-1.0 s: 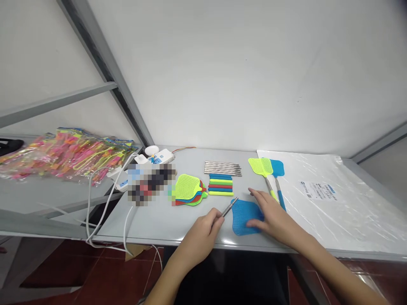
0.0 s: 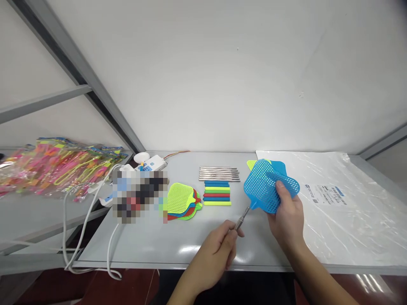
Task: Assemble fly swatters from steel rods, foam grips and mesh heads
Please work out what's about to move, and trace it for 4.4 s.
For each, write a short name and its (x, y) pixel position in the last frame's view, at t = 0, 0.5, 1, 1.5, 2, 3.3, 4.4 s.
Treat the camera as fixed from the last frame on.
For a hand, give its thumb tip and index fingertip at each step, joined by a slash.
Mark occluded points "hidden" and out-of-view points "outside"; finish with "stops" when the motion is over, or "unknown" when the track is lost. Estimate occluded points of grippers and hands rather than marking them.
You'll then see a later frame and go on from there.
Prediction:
blue mesh swatter head: (267, 185) (264, 186) (254, 184) (248, 188) (247, 184) (214, 164) (86, 137)
steel rod with blue grip: (239, 224) (238, 227) (235, 224) (237, 222) (237, 220) (257, 206) (216, 195)
left hand: (235, 230)/(242, 239) (234, 231)/(241, 246) (234, 229)/(236, 244) (237, 220)/(240, 237) (240, 220)/(242, 235) (235, 180)/(240, 185) (198, 186)/(209, 188)
right hand: (279, 181)/(272, 182) (273, 184)/(268, 184) (260, 181)/(254, 182) (248, 195)/(253, 206) (245, 200)/(255, 212) (262, 217)/(266, 229) (260, 213)/(267, 224)

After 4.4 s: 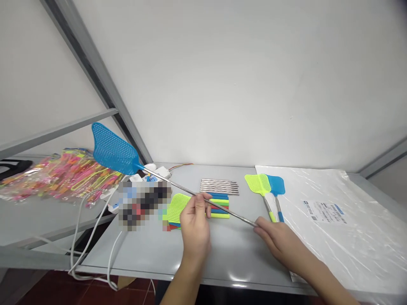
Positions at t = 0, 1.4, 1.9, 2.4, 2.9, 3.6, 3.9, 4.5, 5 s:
blue mesh swatter head: (114, 151) hidden hidden (73, 130) (162, 181) (195, 189) (206, 184) (252, 181) (258, 177)
steel rod with blue grip: (215, 205) (172, 180) (183, 186) (191, 186) (234, 211) (240, 219) (242, 219) (260, 227) (273, 211)
lime green fly swatter: (265, 201) (265, 201) (265, 201) (265, 201) (265, 201) (265, 201) (265, 201) (269, 195) (294, 197)
left hand: (199, 195)/(209, 198) (194, 185)/(207, 191) (165, 176)/(181, 184) (181, 184)/(194, 177) (200, 195)/(208, 194) (200, 191)/(202, 186) (221, 194)/(222, 191) (261, 203)/(255, 208) (269, 192)/(264, 193)
right hand: (257, 226)/(263, 237) (257, 215)/(260, 219) (265, 212)/(271, 218) (260, 219)/(268, 226) (254, 223)/(262, 230) (244, 226)/(250, 235) (243, 229)/(245, 238) (272, 208)/(275, 212) (289, 208)/(292, 213)

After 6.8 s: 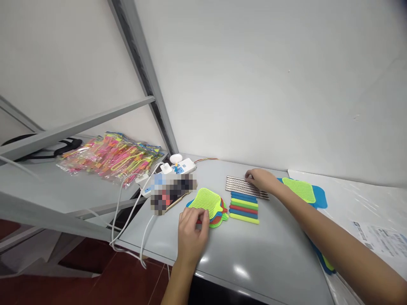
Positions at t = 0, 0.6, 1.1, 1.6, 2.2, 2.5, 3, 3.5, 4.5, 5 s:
telescopic steel rod: (242, 179) (267, 174) (253, 220) (242, 220) (214, 222) (235, 234) (283, 262) (335, 292) (332, 226) (318, 224)
blue mesh swatter head: hidden hidden (191, 207) (191, 207) (213, 215) (224, 209) (249, 218) (246, 236) (245, 232) (239, 253)
left hand: (206, 213)/(208, 218) (210, 215)/(212, 218) (221, 222)/(224, 218) (204, 217)/(204, 208) (199, 217)/(204, 209) (198, 217)/(203, 209) (214, 224)/(216, 210) (242, 239)/(257, 225) (253, 237)/(260, 219) (262, 247)/(266, 231)
right hand: (247, 179)/(247, 177) (273, 181)/(274, 181) (267, 220)/(263, 221) (255, 218)/(246, 215) (225, 216)/(226, 217) (242, 219)/(240, 214) (278, 229)/(275, 225) (287, 236)/(281, 239) (286, 214)/(274, 231) (277, 218)/(268, 239)

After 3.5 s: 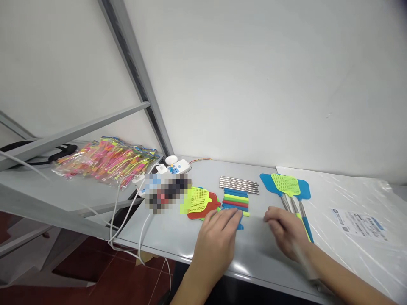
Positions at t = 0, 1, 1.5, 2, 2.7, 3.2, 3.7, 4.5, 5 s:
telescopic steel rod: (304, 258) (299, 205) (292, 206) (255, 194) (238, 228) (250, 244) (251, 230) stops
blue mesh swatter head: (233, 220) (232, 217) (226, 233) (218, 255) (173, 253) (186, 256) (194, 243) (189, 251) (190, 245)
blue foam grip: hidden hidden hidden hidden (231, 203) (234, 204) (292, 203) (282, 219) (284, 220)
left hand: (232, 226)/(245, 213) (242, 224)/(248, 208) (249, 232)/(254, 219) (242, 213)/(250, 220) (227, 238)/(219, 246) (242, 251)/(240, 245) (242, 237)/(241, 229) (236, 240)/(237, 236) (235, 236)/(234, 239)
right hand: (269, 220)/(264, 223) (266, 199)/(256, 214) (258, 204)/(251, 221) (237, 201)/(225, 201) (238, 205)/(242, 210) (243, 207)/(244, 208) (289, 209)/(293, 210) (281, 211)/(277, 218) (281, 216)/(279, 221)

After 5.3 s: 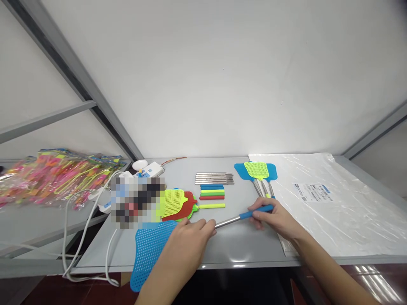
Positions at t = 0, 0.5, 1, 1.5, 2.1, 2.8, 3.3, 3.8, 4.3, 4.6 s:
telescopic steel rod: (227, 222) (237, 219) (238, 216) (232, 210) (245, 283) (216, 296) outside outside outside outside
blue mesh swatter head: (152, 251) (176, 225) (183, 209) (196, 181) (213, 227) (116, 252) outside hidden hidden hidden
blue foam grip: (256, 212) (258, 219) (256, 218) (258, 233) outside hidden hidden hidden hidden hidden
left hand: (211, 230)/(214, 234) (225, 222)/(230, 230) (224, 214)/(235, 220) (209, 209)/(217, 207) (233, 265)/(241, 262) (199, 302)/(212, 289) outside outside outside outside
right hand: (251, 215)/(249, 214) (258, 225)/(250, 226) (254, 221)/(244, 221) (257, 238)/(246, 226) (252, 300)/outside outside outside (270, 276)/(279, 279) (269, 284)/(277, 282) (267, 279)/(267, 273)

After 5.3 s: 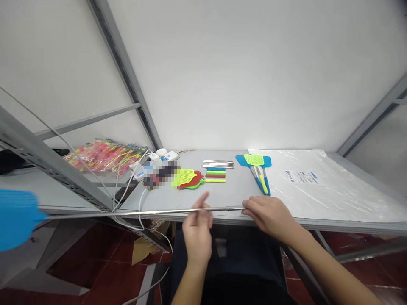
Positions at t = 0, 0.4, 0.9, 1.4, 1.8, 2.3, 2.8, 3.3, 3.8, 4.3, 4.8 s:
telescopic steel rod: (149, 213) (193, 199) (199, 207) (228, 205) (221, 206) (285, 171) (275, 169) (271, 169) (267, 172) hidden hidden
blue mesh swatter head: (14, 219) (82, 194) (84, 216) (193, 202) (196, 184) (282, 156) (277, 159) (274, 160) (272, 163) stops
blue foam grip: hidden hidden hidden (256, 211) (272, 203) (288, 196) (273, 188) (269, 190) (266, 192) stops
left hand: (205, 208)/(207, 198) (117, 210)/(137, 202) (102, 215)/(123, 215) (210, 202)/(216, 198) (208, 192)/(218, 192) (264, 177)/(259, 182) (261, 178)/(257, 184) (260, 179)/(257, 183) (247, 178)/(243, 185) (187, 177)/(189, 173) (207, 181)/(208, 178)
right hand: (245, 210)/(247, 212) (269, 206)/(265, 203) (272, 206)/(268, 204) (238, 208)/(235, 207) (228, 215)/(233, 224) (283, 174)/(285, 186) (275, 171)/(278, 181) (271, 170)/(274, 181) (267, 171)/(272, 184) (221, 158)/(224, 162) (217, 159)/(220, 162)

